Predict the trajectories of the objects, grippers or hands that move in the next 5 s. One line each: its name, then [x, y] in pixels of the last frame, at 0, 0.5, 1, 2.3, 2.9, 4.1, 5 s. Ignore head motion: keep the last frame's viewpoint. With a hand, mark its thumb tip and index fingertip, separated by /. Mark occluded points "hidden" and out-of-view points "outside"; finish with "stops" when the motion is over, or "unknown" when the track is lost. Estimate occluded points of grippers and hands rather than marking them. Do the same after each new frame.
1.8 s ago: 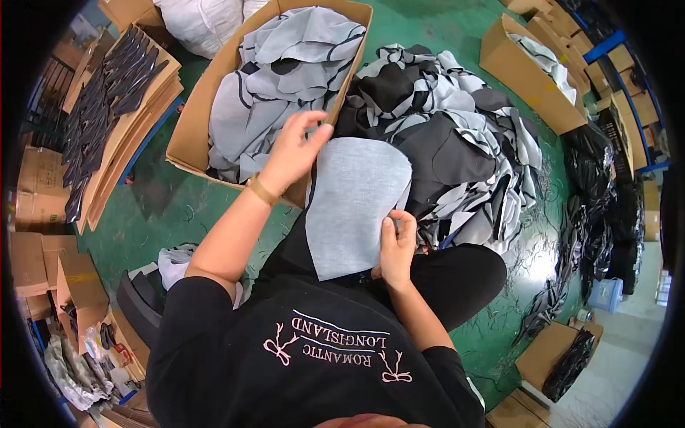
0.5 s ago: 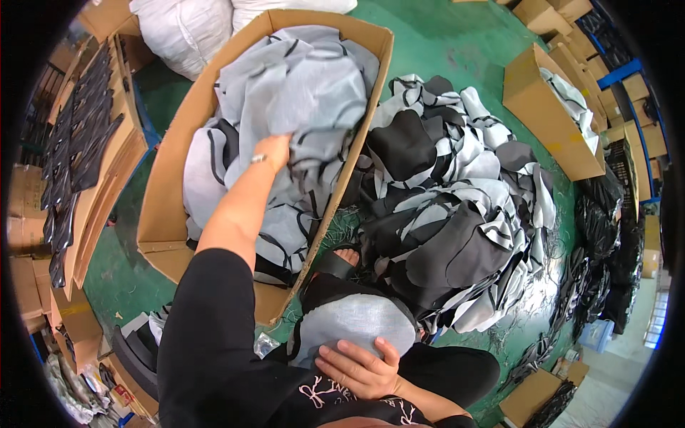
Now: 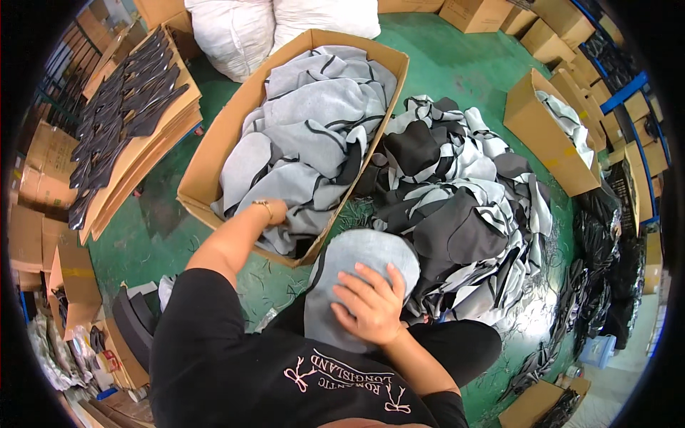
stack of grey fabric covers: [359, 284] [345, 298] hidden hidden hidden hidden hidden
grey fabric cover with black trim: [294, 198] [249, 188] [351, 346] [352, 292] [349, 308] [349, 282] [352, 315]
grey fabric cover with black trim: hidden hidden hidden hidden hidden [287, 187] [302, 402]
left hand: [280, 220]/[279, 217] [233, 158]/[238, 148] [304, 393]/[324, 371] [321, 242]/[327, 240] [354, 303]/[353, 257] [280, 195]/[283, 191] [272, 262]/[323, 260]
right hand: [341, 302]/[342, 291] [336, 311]/[334, 300] [399, 347]/[385, 279] [410, 279]/[404, 265] [343, 366]/[339, 364] [319, 329]/[308, 319] [332, 403]/[308, 394]

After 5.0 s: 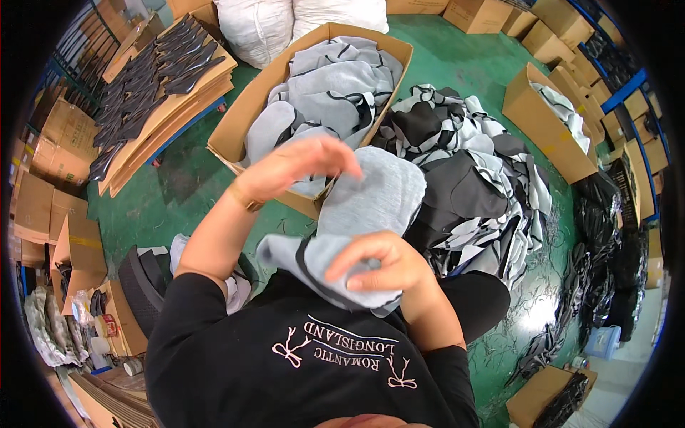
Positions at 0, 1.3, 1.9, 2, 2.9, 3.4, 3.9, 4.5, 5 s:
grey fabric cover with black trim: [326, 267] [368, 217] [376, 204] [378, 204] [386, 190] [392, 179] hidden hidden hidden
grey fabric cover with black trim: hidden hidden hidden hidden [375, 219] [348, 245] [376, 202] [374, 224] [378, 212]
left hand: [316, 133]/[352, 149] [348, 175]/[350, 173] [369, 122]/[359, 115] [370, 125]/[363, 127] [303, 171]/[327, 172] [305, 161]/[354, 182] [345, 137]/[356, 143] [346, 186]/[347, 180] [339, 165]/[334, 152]
right hand: [354, 288]/[331, 273] [436, 182]/[441, 168] [348, 236]/[345, 217] [348, 235]/[345, 217] [452, 215]/[415, 178] [397, 256]/[389, 225] [453, 176]/[449, 163] [435, 203]/[432, 195] [358, 224]/[364, 195]

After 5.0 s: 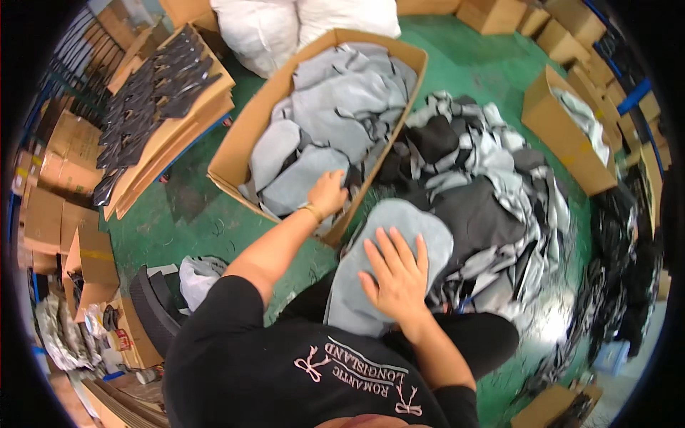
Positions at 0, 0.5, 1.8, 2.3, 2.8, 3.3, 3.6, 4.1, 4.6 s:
grey fabric cover with black trim: [305, 177] [317, 156] [365, 292] [380, 255] [386, 263] [393, 257] [389, 259] [372, 309] [372, 309]
grey fabric cover with black trim: hidden hidden hidden [309, 181] [309, 181] [308, 172] [297, 135] [409, 249] [369, 345]
left hand: [348, 193]/[343, 178] [319, 154]/[313, 143] [342, 231]/[367, 229] [352, 199]/[354, 198] [357, 220]/[361, 215] [299, 174]/[290, 167] [278, 145]/[273, 136] [336, 256]/[340, 237] [388, 294]/[403, 308]
right hand: [364, 274]/[370, 244] [371, 268]/[376, 244] [452, 321]/[442, 279] [444, 224]/[440, 216] [385, 264]/[393, 238] [374, 272]/[379, 248] [371, 271]/[376, 246] [393, 266]/[410, 234] [402, 341]/[406, 317]

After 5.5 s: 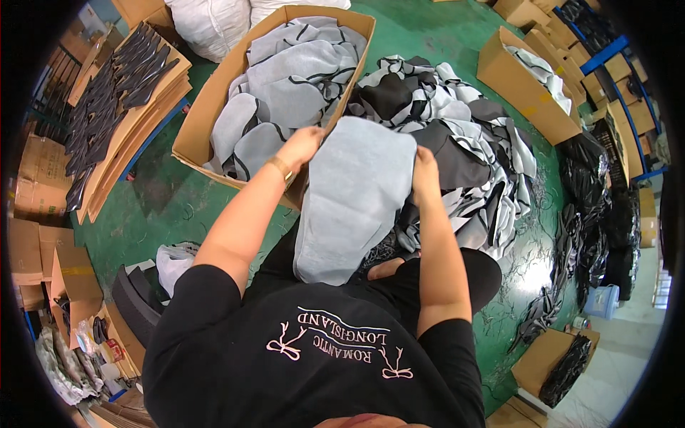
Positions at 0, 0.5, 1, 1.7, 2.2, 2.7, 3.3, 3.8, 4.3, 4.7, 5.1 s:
grey fabric cover with black trim: [353, 198] [348, 203] [355, 189] [378, 180] hidden hidden hidden hidden hidden hidden hidden
grey fabric cover with black trim: [257, 148] [257, 148] [261, 153] [302, 254] [364, 192] [351, 209] [353, 177] [344, 183] [355, 175] hidden hidden
grey fabric cover with black trim: [233, 123] [233, 123] [233, 123] [233, 123] [233, 123] [233, 123] [237, 120] [222, 122] [274, 262] [358, 198] [347, 199]
left hand: [323, 132]/[326, 136] [320, 171]/[322, 162] [246, 158]/[239, 149] [208, 240]/[242, 204] [318, 128]/[325, 134] [321, 151]/[325, 155] [253, 133]/[241, 123] [210, 122]/[206, 122] [288, 133]/[315, 183] [301, 158]/[327, 153] [328, 135]/[333, 143]
right hand: [412, 154]/[406, 149] [382, 181]/[383, 160] [345, 201]/[346, 179] [347, 284]/[338, 253] [427, 162]/[418, 158] [411, 188]/[409, 179] [338, 203]/[338, 176] [311, 198]/[318, 162] [331, 288]/[300, 244] [435, 179]/[428, 177] [410, 173]/[405, 166]

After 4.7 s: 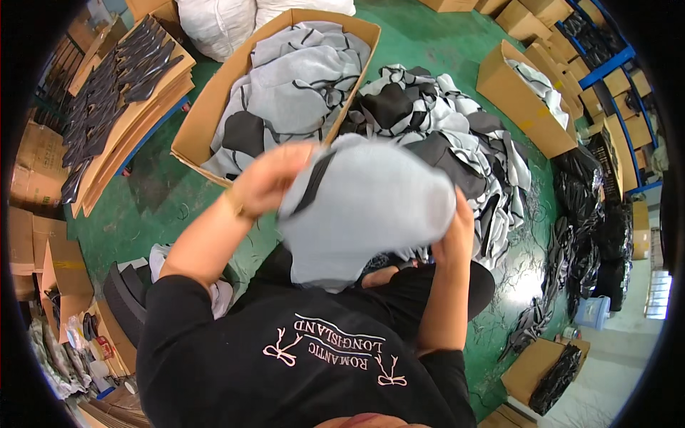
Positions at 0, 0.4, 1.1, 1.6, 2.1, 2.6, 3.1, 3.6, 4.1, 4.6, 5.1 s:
grey fabric cover with black trim: [364, 209] [347, 206] [354, 189] [351, 195] [369, 170] hidden hidden hidden hidden hidden hidden
grey fabric cover with black trim: [244, 133] [244, 133] [237, 132] [236, 112] [300, 270] [364, 184] [356, 210] [358, 181] [362, 198] hidden hidden
grey fabric cover with black trim: hidden hidden hidden hidden [246, 146] [246, 146] [246, 146] [253, 152] [248, 138] [285, 282] [346, 200]
left hand: [309, 165]/[334, 160] [331, 140]/[335, 148] [270, 144]/[259, 142] [220, 95]/[221, 101] [276, 296]/[295, 282] [340, 107]/[348, 119] [337, 153]/[338, 158] [280, 170]/[276, 165] [273, 145]/[272, 136] [322, 124]/[374, 170] [332, 133]/[342, 142]
right hand: [439, 192]/[432, 189] [411, 182]/[406, 176] [338, 216]/[341, 193] [340, 214]/[340, 189] [336, 294]/[347, 261] [440, 172]/[435, 166] [424, 222]/[427, 210] [333, 220]/[336, 194] [335, 226]/[343, 186] [414, 234]/[401, 215] [430, 171]/[419, 163]

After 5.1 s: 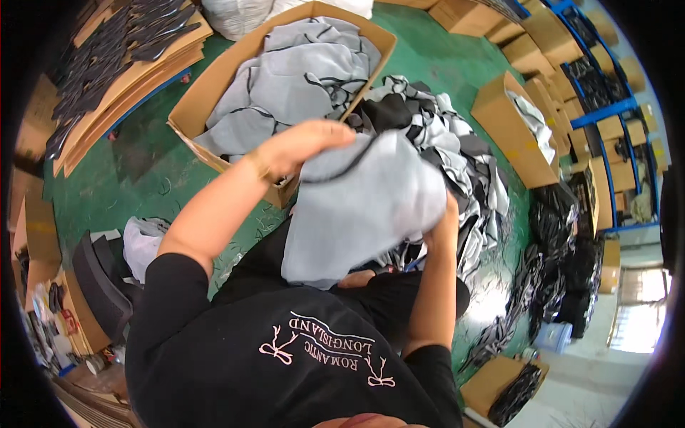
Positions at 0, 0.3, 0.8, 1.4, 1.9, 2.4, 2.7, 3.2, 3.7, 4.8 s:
grey fabric cover with black trim: [359, 203] [350, 203] [365, 190] [368, 189] [391, 188] hidden hidden hidden hidden hidden
grey fabric cover with black trim: [238, 134] [238, 134] [238, 134] [261, 115] [293, 251] [359, 193] [344, 217] [357, 221] [353, 218] hidden
grey fabric cover with black trim: hidden hidden hidden hidden [240, 131] [240, 131] [240, 131] [240, 131] [250, 121] [364, 201]
left hand: [350, 137]/[356, 147] [345, 138]/[341, 146] [346, 154]/[347, 153] [280, 96]/[283, 93] [284, 247]/[306, 206] [378, 119]/[375, 133] [339, 144]/[340, 147] [305, 139]/[310, 134] [249, 122]/[247, 119] [364, 120]/[358, 129]
right hand: [428, 188]/[418, 178] [408, 183]/[395, 179] [353, 213]/[355, 189] [324, 233]/[328, 205] [353, 294]/[348, 265] [434, 168]/[426, 166] [401, 187]/[392, 183] [346, 206]/[352, 176] [345, 202]/[349, 174] [420, 166]/[408, 166]

